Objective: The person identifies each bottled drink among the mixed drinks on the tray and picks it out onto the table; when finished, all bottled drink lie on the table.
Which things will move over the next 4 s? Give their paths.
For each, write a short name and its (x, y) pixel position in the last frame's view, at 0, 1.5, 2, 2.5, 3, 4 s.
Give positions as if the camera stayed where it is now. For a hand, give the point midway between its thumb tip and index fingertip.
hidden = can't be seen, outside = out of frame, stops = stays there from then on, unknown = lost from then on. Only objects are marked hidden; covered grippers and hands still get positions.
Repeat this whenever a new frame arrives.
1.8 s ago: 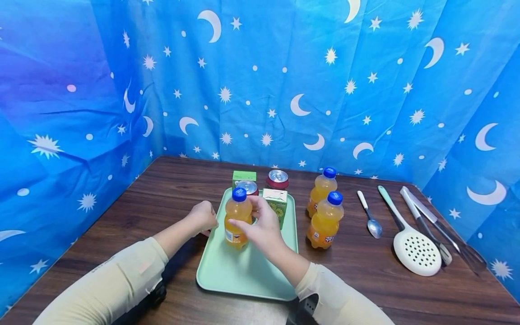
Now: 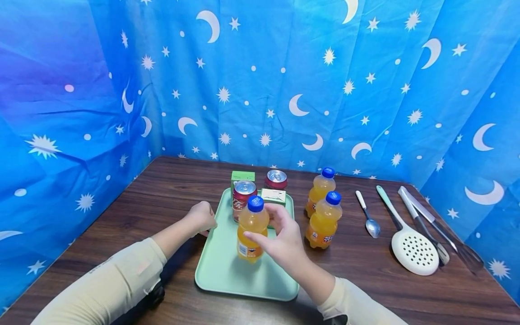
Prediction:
orange soda bottle with blue cap: (253, 230) (283, 236) (301, 238) (311, 243) (324, 249) (332, 259)
right hand: (256, 217) (289, 224) (308, 226) (318, 230) (332, 236) (340, 243)

